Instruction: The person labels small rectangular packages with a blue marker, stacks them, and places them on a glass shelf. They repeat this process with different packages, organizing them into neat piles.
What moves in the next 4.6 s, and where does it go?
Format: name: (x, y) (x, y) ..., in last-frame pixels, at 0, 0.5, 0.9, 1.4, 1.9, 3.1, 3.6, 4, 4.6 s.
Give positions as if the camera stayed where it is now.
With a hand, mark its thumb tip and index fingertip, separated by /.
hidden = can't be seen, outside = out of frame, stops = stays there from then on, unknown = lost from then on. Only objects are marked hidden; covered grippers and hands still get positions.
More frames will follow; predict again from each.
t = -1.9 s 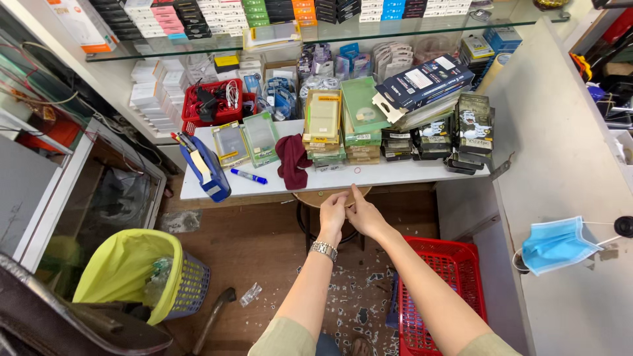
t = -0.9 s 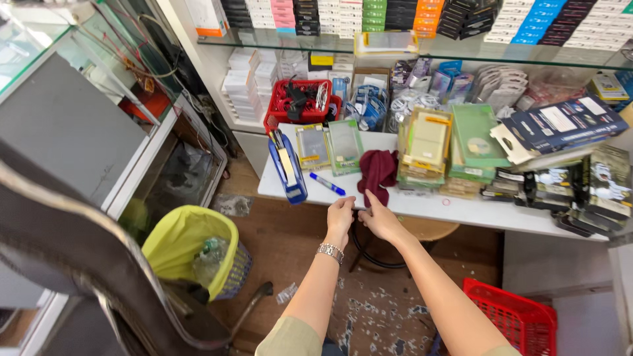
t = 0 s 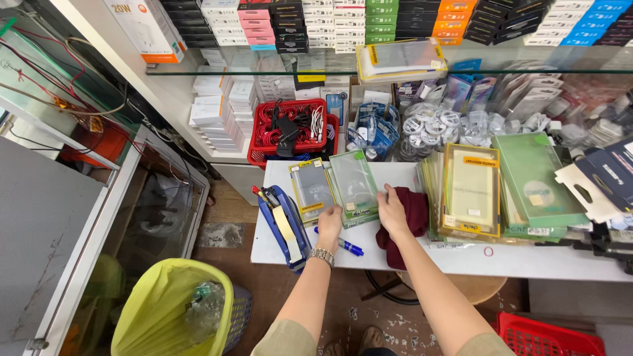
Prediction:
clear yellow-edged package bundle: (401, 60) (401, 60) (401, 60) (426, 77) (406, 137) (292, 210) (276, 246) stops
clear green-edged package: (354, 186) (358, 181) (365, 193) stops
strip of masking tape: hidden hidden hidden hidden hidden hidden hidden (318, 219) (325, 248)
left hand: (339, 208)/(341, 207) (346, 198)/(338, 195) (371, 133)/(370, 126) (365, 116)/(372, 116) (382, 123)/(391, 128) (278, 198)/(287, 191) (271, 238)/(283, 229) stops
right hand: (381, 194)/(388, 186) (369, 189)/(385, 176) (418, 116)/(414, 118) (434, 101)/(427, 103) (424, 128)/(415, 135) (346, 171)/(337, 185) (328, 228)/(333, 228) (318, 225)/(325, 228) (332, 255)/(338, 261)

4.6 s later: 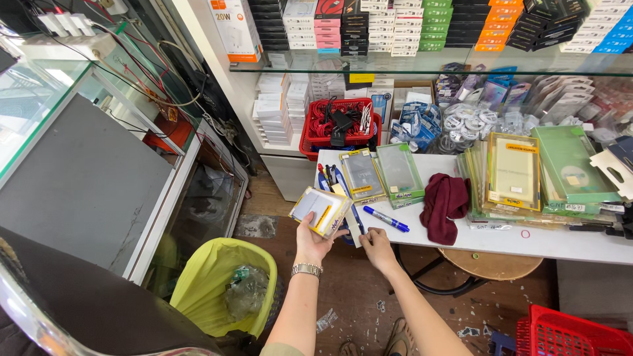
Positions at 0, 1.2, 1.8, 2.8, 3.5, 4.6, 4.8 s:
clear yellow-edged package bundle: (320, 211) (334, 192) (343, 194) (350, 194) (353, 192) (356, 191) (349, 188)
strip of masking tape: (354, 229) (337, 202) (351, 209) (363, 211) (364, 205) (364, 192) (364, 194)
left hand: (310, 213)/(321, 210) (325, 188)/(332, 186) (339, 183)/(345, 183) (337, 190)/(343, 185) (335, 190)/(342, 187) (339, 188)/(343, 184) (336, 188)/(338, 183)
right hand: (362, 235)/(366, 242) (348, 204)/(358, 196) (362, 209)/(374, 196) (377, 200)/(379, 195) (376, 197)/(379, 192) (365, 198)/(377, 165) (367, 199)/(381, 161)

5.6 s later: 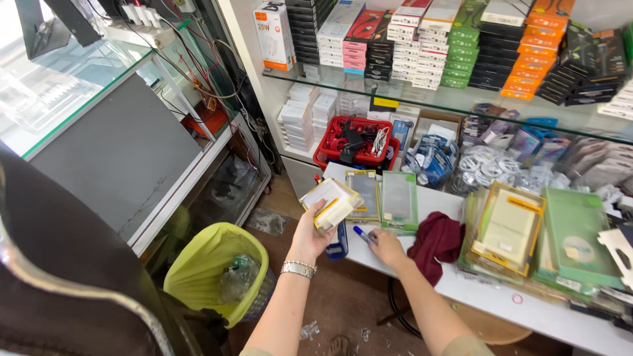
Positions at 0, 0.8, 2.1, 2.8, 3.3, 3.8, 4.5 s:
clear yellow-edged package bundle: (330, 203) (396, 183) (421, 192) (412, 191) (414, 194) (411, 195) (417, 197)
blue marker: (368, 238) (400, 216) (424, 222) (476, 235) (425, 236) (474, 220) (458, 216)
strip of masking tape: (339, 213) (401, 189) (424, 196) (412, 192) (414, 195) stops
left hand: (321, 202)/(326, 202) (384, 178)/(398, 181) (406, 189)/(420, 191) (396, 187)/(411, 193) (397, 189)/(407, 195) (395, 190)/(407, 197) (401, 189)/(411, 196)
right hand: (370, 246)/(372, 238) (394, 213)/(396, 218) (420, 218)/(423, 220) (474, 215)/(455, 207) (413, 226)/(412, 210) (443, 208)/(446, 191) (425, 209)/(430, 204)

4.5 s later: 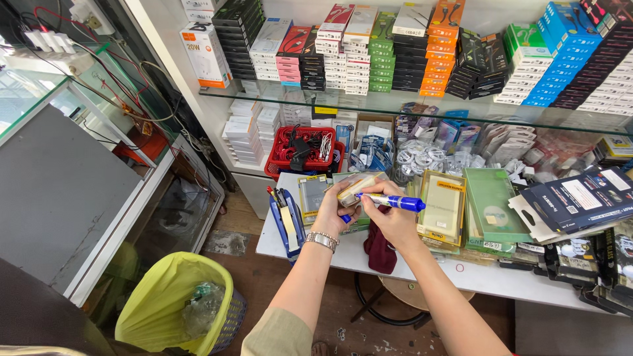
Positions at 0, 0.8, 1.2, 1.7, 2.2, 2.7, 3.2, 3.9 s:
blue marker: (393, 201) (391, 200) (390, 199) (391, 198) (392, 197) (397, 193) (397, 193) (404, 189)
right hand: (363, 198)/(366, 193) (363, 197)/(366, 191) (363, 196)/(366, 191) (363, 195)/(367, 189) (364, 193)/(367, 189) (367, 190)/(371, 187) (368, 188)/(372, 185) (374, 185)/(377, 182)

